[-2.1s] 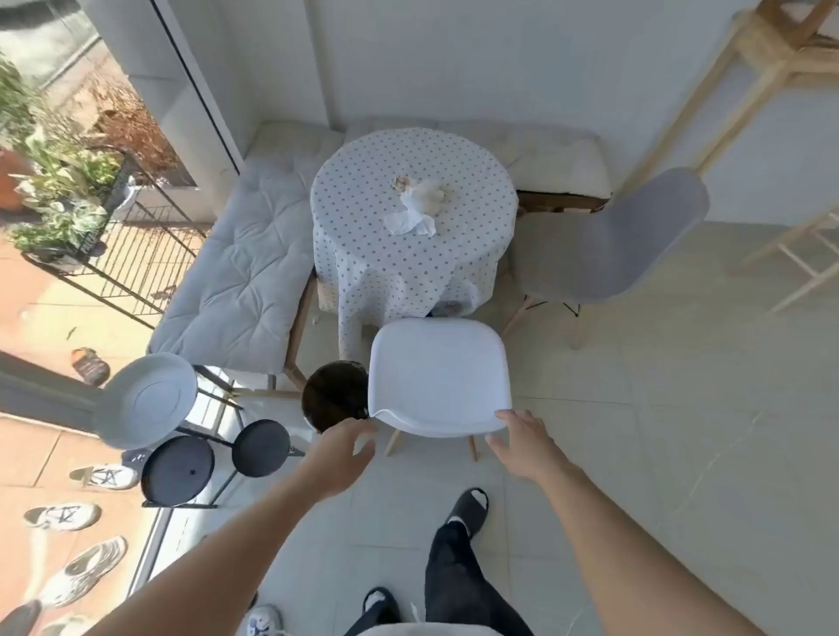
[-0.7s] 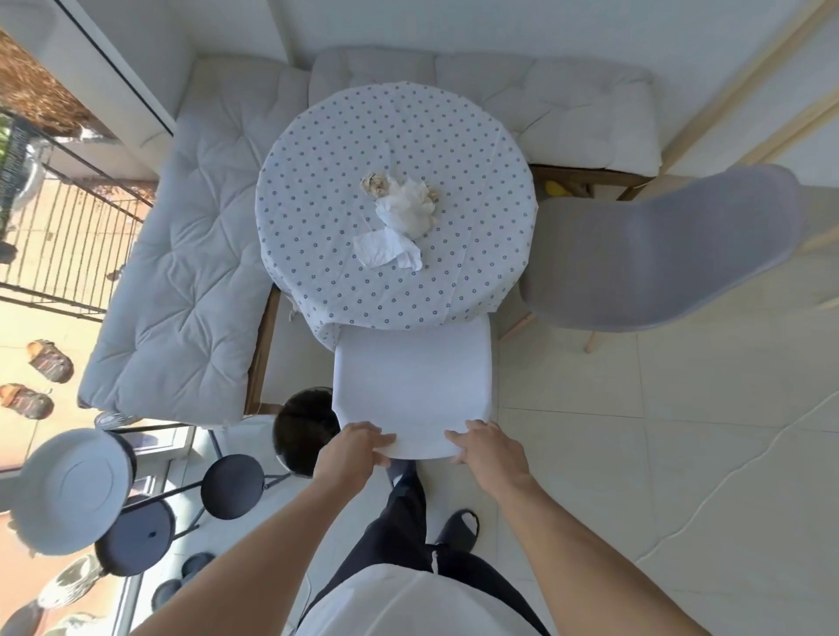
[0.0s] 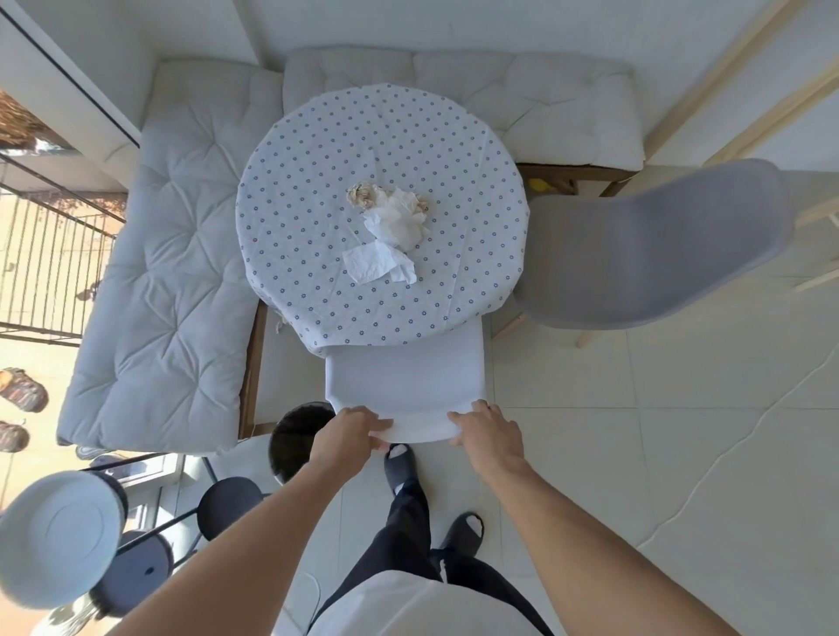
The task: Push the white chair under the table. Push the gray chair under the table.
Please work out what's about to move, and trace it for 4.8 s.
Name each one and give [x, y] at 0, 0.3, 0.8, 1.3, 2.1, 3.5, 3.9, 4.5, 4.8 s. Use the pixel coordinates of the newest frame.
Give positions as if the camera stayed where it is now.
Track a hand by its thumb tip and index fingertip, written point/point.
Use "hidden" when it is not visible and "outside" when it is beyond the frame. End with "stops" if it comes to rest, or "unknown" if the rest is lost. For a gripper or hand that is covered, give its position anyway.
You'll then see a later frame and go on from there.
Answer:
white chair: [405, 389] [403, 385] [444, 383] stops
gray chair: [642, 252] [642, 252] [642, 252] [642, 252] [642, 252] [642, 252] [630, 243] [619, 249] [615, 241]
left hand: [384, 437]/[389, 416] [392, 428]/[389, 423] [460, 372]/[458, 375] [608, 376]/[599, 387] [792, 311]/[776, 316] [807, 200]/[792, 208] [817, 204]/[787, 214] [800, 216]/[767, 217] [790, 210]/[760, 209]
right hand: [460, 436]/[453, 419] [457, 431]/[468, 409] [570, 422]/[583, 410] [753, 427]/[755, 411] outside [822, 176]/[789, 174] [805, 191]/[763, 187] [810, 196]/[764, 182] [804, 189]/[767, 175]

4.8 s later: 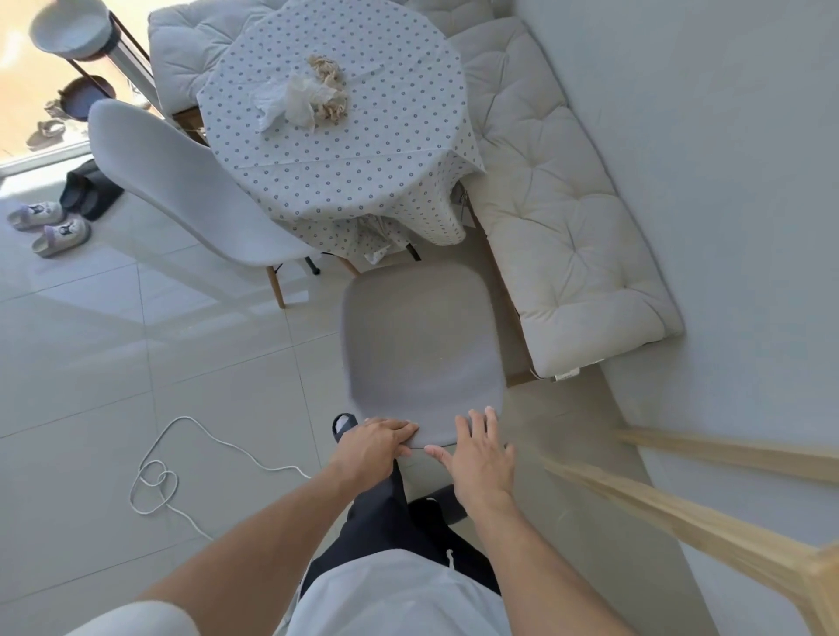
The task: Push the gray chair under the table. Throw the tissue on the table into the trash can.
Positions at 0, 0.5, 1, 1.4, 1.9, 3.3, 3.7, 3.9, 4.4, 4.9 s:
gray chair: [422, 351] [433, 317] [418, 279] [417, 262] [416, 234] [413, 241] stops
left hand: [408, 443]/[415, 420] [420, 389]/[432, 373] [403, 331]/[414, 321] [399, 300]/[405, 292] [402, 251]/[398, 242] [174, 223]/[192, 220] [22, 219]/[44, 214] outside/[7, 190] outside outside
right hand: [429, 444]/[463, 420] [448, 385]/[488, 361] [441, 320]/[474, 301] [441, 282]/[461, 271] [441, 238]/[461, 234] [290, 168]/[296, 169] [189, 159]/[202, 156] [161, 140]/[174, 140] [121, 77]/[138, 85] [141, 68]/[153, 76]

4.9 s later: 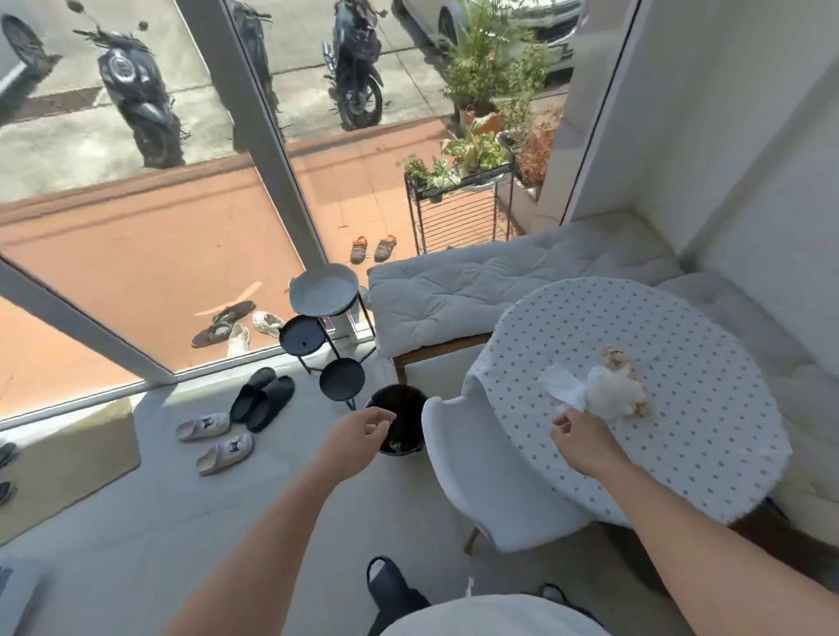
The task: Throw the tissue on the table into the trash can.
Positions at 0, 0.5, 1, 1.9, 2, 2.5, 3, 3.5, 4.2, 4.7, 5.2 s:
flat white tissue: [562, 386] [562, 386] [562, 386] [562, 386] [562, 386] [571, 389] [544, 368] [504, 342] [391, 337] [344, 326] [356, 345]
torn white tissue: [612, 393] [612, 393] [612, 393] [612, 393] [612, 393] [613, 391] [607, 397] [568, 406] [442, 379] [384, 378] [375, 391]
left hand: [384, 424]/[397, 421] [423, 365]/[433, 367] [493, 361]/[502, 368] [553, 366]/[542, 369] [558, 370]/[545, 372] [554, 375]/[547, 377] [528, 355]/[519, 352] [500, 346]/[490, 347] [373, 330]/[364, 333] [330, 321]/[325, 326] [349, 343]/[342, 347]
right hand: [557, 427]/[555, 426] [588, 442]/[586, 443] [619, 457]/[616, 459] [622, 400]/[637, 409] [616, 395]/[630, 406] [619, 387]/[617, 389] [625, 387]/[632, 389] [579, 404]/[573, 392] [441, 369]/[435, 363] [377, 357]/[372, 350] [373, 367]/[370, 362]

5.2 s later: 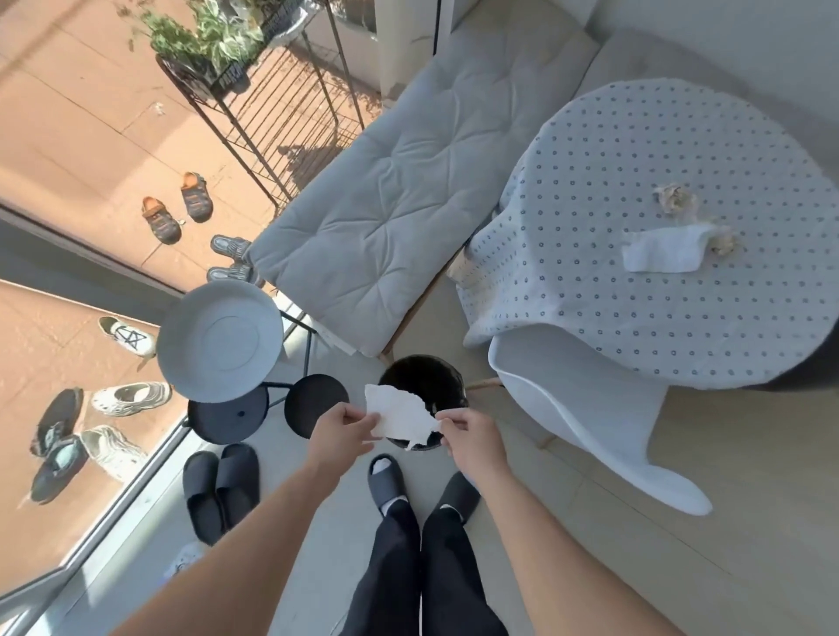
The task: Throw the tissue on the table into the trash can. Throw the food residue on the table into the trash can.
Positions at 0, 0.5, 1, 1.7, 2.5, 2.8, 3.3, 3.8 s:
flat white tissue: [383, 407] [387, 397] [398, 399] hidden hidden hidden hidden hidden
torn white tissue: [414, 420] [426, 397] [421, 405] [409, 412] stops
left hand: [377, 417]/[366, 426] [389, 403]/[382, 411] [398, 407]/[395, 411] [410, 391]/[415, 390] [466, 415]/[479, 420] [528, 338]/[541, 344] [628, 254]/[637, 259] [674, 220]/[674, 226]
right hand: [446, 425]/[434, 421] [429, 409]/[421, 406] [429, 412]/[428, 403] [447, 394]/[450, 381] [629, 430]/[633, 402] [741, 407]/[741, 384] [824, 311]/[817, 302] [778, 245]/[779, 243]

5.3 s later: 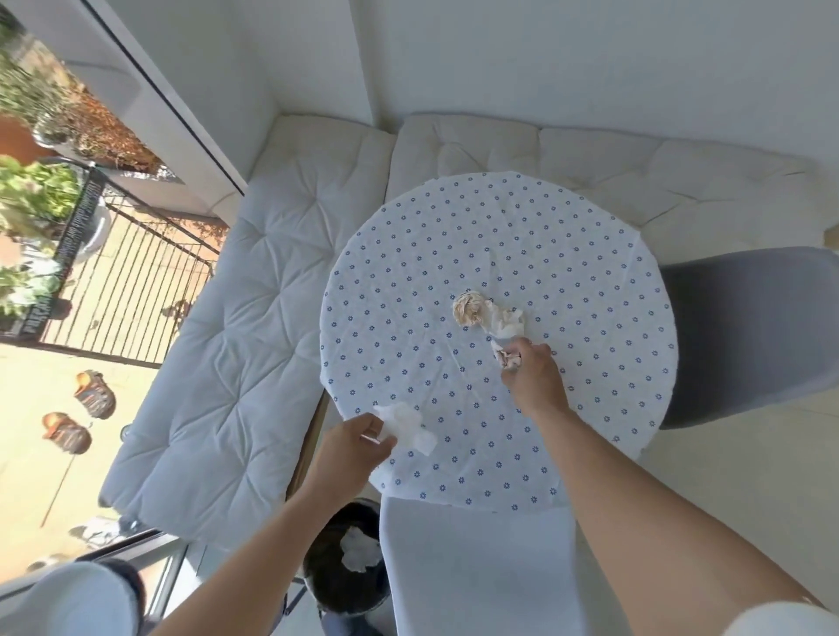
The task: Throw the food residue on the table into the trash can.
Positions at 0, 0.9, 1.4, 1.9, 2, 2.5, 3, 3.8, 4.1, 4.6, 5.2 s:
folded white tissue: [405, 426] [304, 501] [264, 592] [276, 587] [285, 585] [317, 574] [365, 551] stops
small brownish food scrap: [507, 354] [406, 503] [302, 620] [325, 615] [327, 612] [339, 592] hidden hidden hidden hidden hidden
left hand: [391, 439]/[382, 439] [233, 585]/[239, 540] outside [209, 628]/[217, 628] [223, 624]/[230, 623] [273, 607]/[276, 601] [292, 620]/[294, 599] outside outside [244, 602]/[271, 574] [417, 364]/[419, 349]
right hand: [507, 372]/[505, 351] [401, 534]/[412, 515] outside [323, 630]/[329, 626] [327, 626]/[332, 622] [338, 600]/[342, 600] [342, 602]/[349, 594] outside outside [443, 629]/[450, 599] [522, 378]/[539, 362]

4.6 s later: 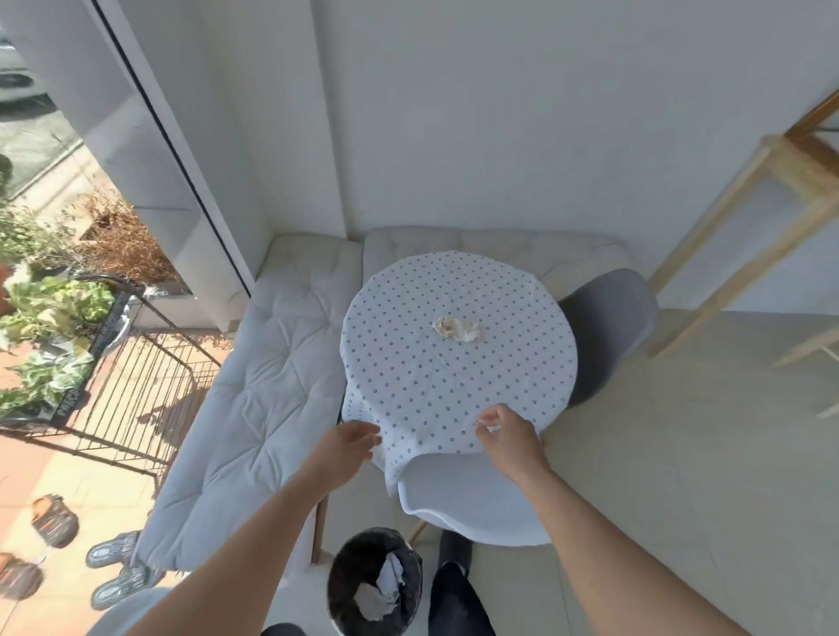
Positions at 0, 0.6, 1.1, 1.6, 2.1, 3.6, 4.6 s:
round brownish food scrap: [446, 327] [446, 327] [445, 325] [442, 342] [422, 368] [333, 588] [354, 579]
small crumpled white tissue: [468, 332] [468, 332] [465, 330] [463, 347] [464, 367] [388, 573] [387, 594]
left hand: [369, 440]/[378, 433] [428, 336]/[426, 332] [452, 326]/[442, 304] [432, 340]/[440, 335] [408, 369]/[416, 366] [322, 606]/[330, 596] [350, 618]/[349, 601]
right hand: [481, 426]/[481, 419] [489, 338]/[496, 333] [467, 334]/[466, 314] [476, 345]/[473, 342] [477, 370]/[475, 366] [398, 577]/[398, 576] [385, 592]/[393, 573]

